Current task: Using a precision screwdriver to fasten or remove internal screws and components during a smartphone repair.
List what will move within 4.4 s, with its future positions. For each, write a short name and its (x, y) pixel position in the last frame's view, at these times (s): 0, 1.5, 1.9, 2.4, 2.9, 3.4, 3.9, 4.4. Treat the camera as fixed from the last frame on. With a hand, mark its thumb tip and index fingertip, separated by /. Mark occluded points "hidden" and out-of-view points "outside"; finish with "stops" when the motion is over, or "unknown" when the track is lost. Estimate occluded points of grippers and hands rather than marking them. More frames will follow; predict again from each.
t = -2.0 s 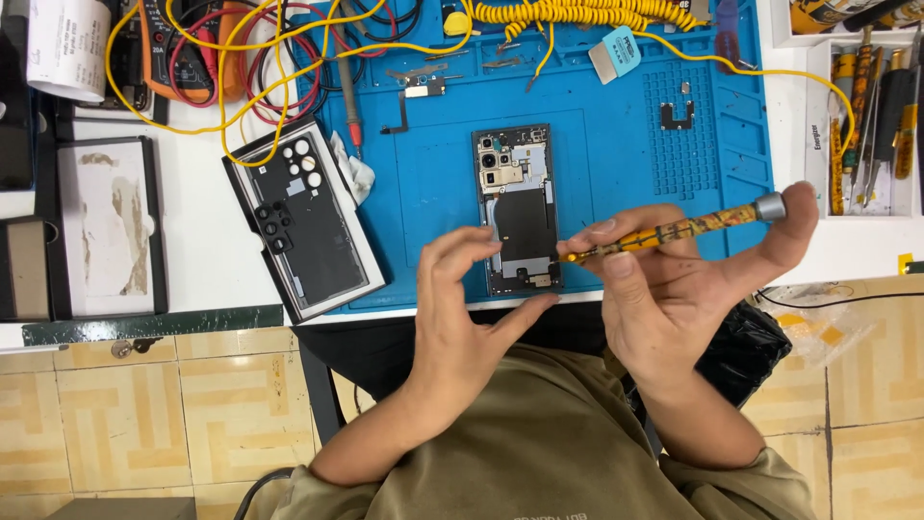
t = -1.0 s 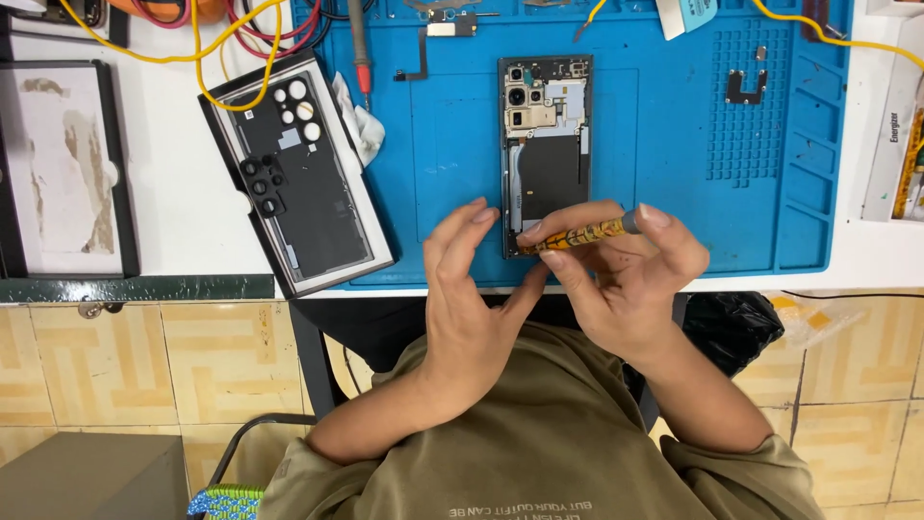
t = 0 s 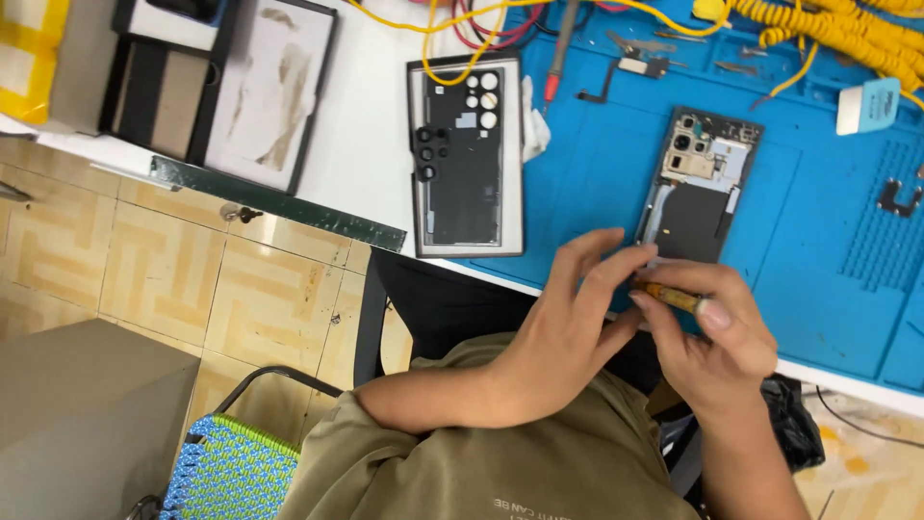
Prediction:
yellow precision screwdriver: (676, 298) (692, 294) (682, 292) (808, 306) (798, 326) (805, 341) (821, 351) (817, 339)
left hand: (636, 310)/(639, 251) (462, 155)/(463, 159) (486, 182)/(461, 181) (621, 352)/(573, 348) (660, 366)/(582, 331) (660, 356)/(590, 331) (650, 340)/(616, 317) (663, 324)/(638, 304)
right hand: (643, 302)/(702, 298) (659, 289)/(728, 306) (650, 286)/(719, 300) (734, 315)/outside (753, 349)/outside (725, 332)/outside (730, 330)/outside (733, 317)/outside

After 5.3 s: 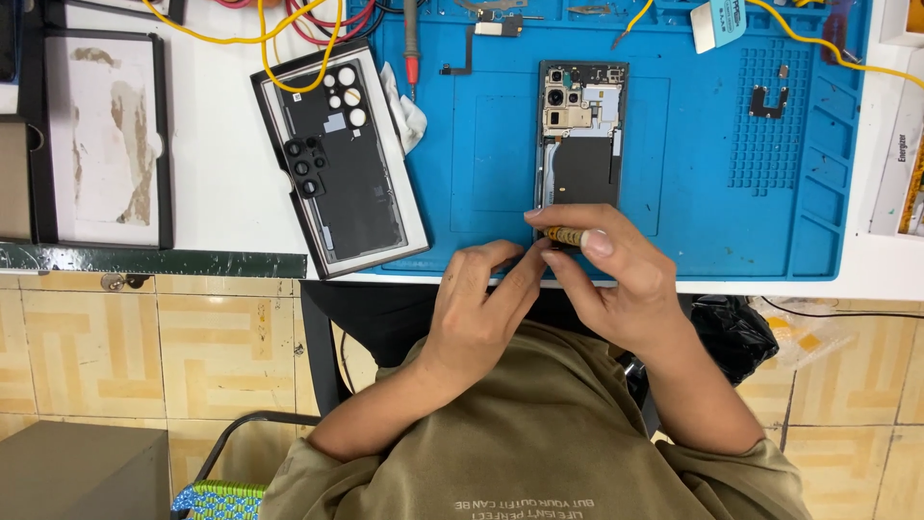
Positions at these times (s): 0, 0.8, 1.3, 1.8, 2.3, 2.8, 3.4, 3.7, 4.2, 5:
yellow precision screwdriver: (567, 235) (581, 236) (575, 242) (569, 239) (718, 233) (708, 262) (728, 292) (726, 230) (658, 216) (623, 228)
left hand: (536, 265)/(546, 248) (431, 252)/(422, 234) (353, 142)/(345, 135) (312, 171)/(306, 174) (545, 329)/(489, 348) (617, 340)/(568, 344) (609, 322)/(558, 333) (579, 279)/(569, 269) (565, 267)/(572, 252) (481, 440)/(521, 399)
right hand: (548, 246)/(591, 215) (561, 237)/(603, 222) (560, 244)/(597, 235) (544, 240)/(585, 235) (666, 256)/(831, 189) (685, 291)/(807, 210) (664, 292)/(862, 276) (671, 234)/(839, 216) (616, 227)/(721, 205) (605, 232)/(661, 227)

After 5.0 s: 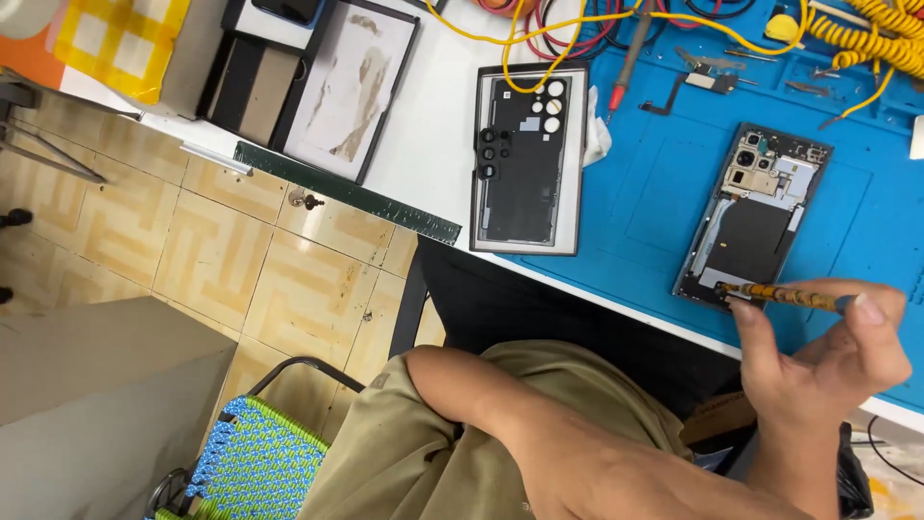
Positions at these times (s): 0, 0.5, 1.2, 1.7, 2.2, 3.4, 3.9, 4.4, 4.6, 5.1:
yellow precision screwdriver: (787, 296) (773, 301) (768, 307) (780, 300) (831, 309) (850, 357) outside (880, 310) (867, 309) (812, 314)
left hand: (656, 409)/(678, 399) (562, 183)/(556, 183) (559, 176)/(548, 175) (521, 162)/(504, 166) (649, 306)/(595, 289) (722, 363)/(637, 338) (735, 350)/(724, 332) (728, 313)/(739, 308) (732, 321)/(742, 314) (732, 322)/(739, 315)
right hand: (756, 297)/(844, 302) (753, 299)/(832, 314) (743, 299)/(819, 322) (742, 296)/(842, 304) (752, 302)/(921, 313) (793, 363)/outside (873, 345)/outside (803, 308)/outside (799, 310)/outside (773, 323)/(861, 317)

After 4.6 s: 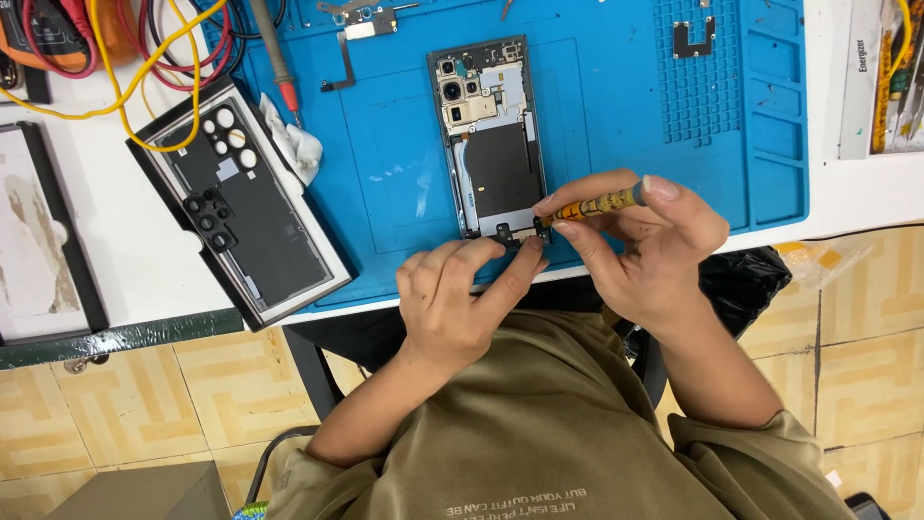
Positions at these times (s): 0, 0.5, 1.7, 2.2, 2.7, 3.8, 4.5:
yellow precision screwdriver: (596, 205) (565, 228) (558, 227) (566, 236) (557, 250) (585, 225) (645, 241)
left hand: (535, 248)/(536, 240) (535, 250)/(534, 243) (536, 255)/(532, 242) (327, 285)/(312, 275) (289, 226)/(278, 222) (400, 345)/(361, 360) (549, 330)/(465, 339)
right hand: (564, 221)/(648, 187) (558, 239)/(579, 230) (547, 231)/(577, 221) (548, 233)/(590, 248) (538, 246)/(573, 249) (562, 237)/(628, 219) (611, 286)/(749, 168)

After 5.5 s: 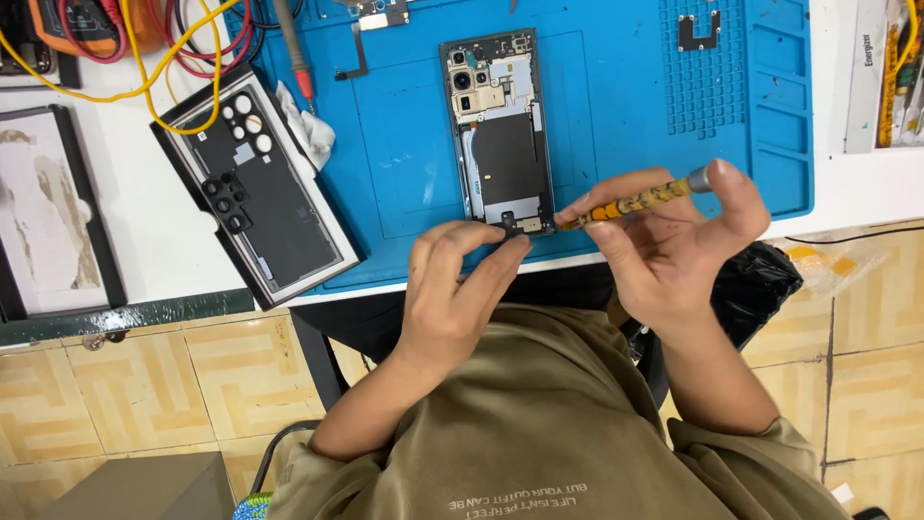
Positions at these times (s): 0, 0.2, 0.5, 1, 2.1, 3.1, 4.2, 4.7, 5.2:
yellow precision screwdriver: (632, 202) (615, 207) (602, 212) (574, 228) (558, 236) (559, 241) (639, 252) (616, 237) (576, 227)
left hand: (520, 250)/(520, 239) (515, 242)/(526, 231) (515, 243)/(527, 229) (520, 247)/(526, 231) (307, 220)/(303, 223) (384, 281)/(344, 306) (536, 299)/(453, 328) (527, 278)/(482, 273) (495, 258)/(494, 241)
right hand: (600, 216)/(715, 172) (588, 224)/(678, 184) (575, 227)/(654, 197) (555, 256)/(601, 229) (542, 238)/(573, 224) (544, 234)/(567, 237) (599, 261)/(761, 205) (587, 239)/(698, 234) (554, 239)/(621, 217)

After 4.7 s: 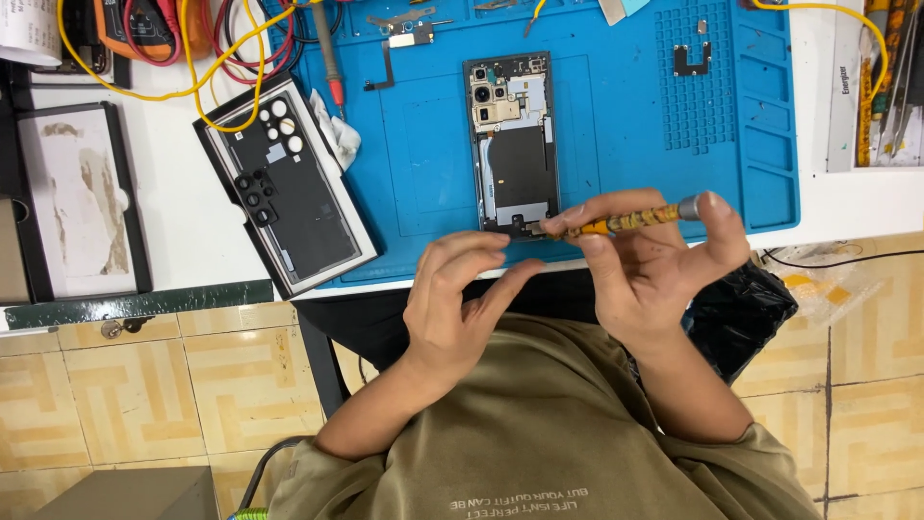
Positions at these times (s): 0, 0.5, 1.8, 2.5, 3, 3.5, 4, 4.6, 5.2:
yellow precision screwdriver: (624, 222) (587, 217) (559, 232) (568, 241) (548, 231) (554, 231) (583, 209) (648, 172) (649, 209)
left hand: (539, 271)/(498, 261) (508, 255)/(508, 237) (511, 240)/(482, 196) (415, 273)/(387, 244) (323, 212)/(319, 209) (325, 235)/(316, 238) (477, 251)/(451, 250) (530, 259)/(475, 282) (531, 254)/(475, 280)
right hand: (596, 230)/(696, 211) (565, 232)/(629, 201) (587, 291)/(565, 225) (553, 266)/(579, 239) (527, 251)/(575, 237) (537, 232)/(564, 238) (550, 241)/(606, 188) (599, 208)/(763, 105) (582, 220)/(774, 169)

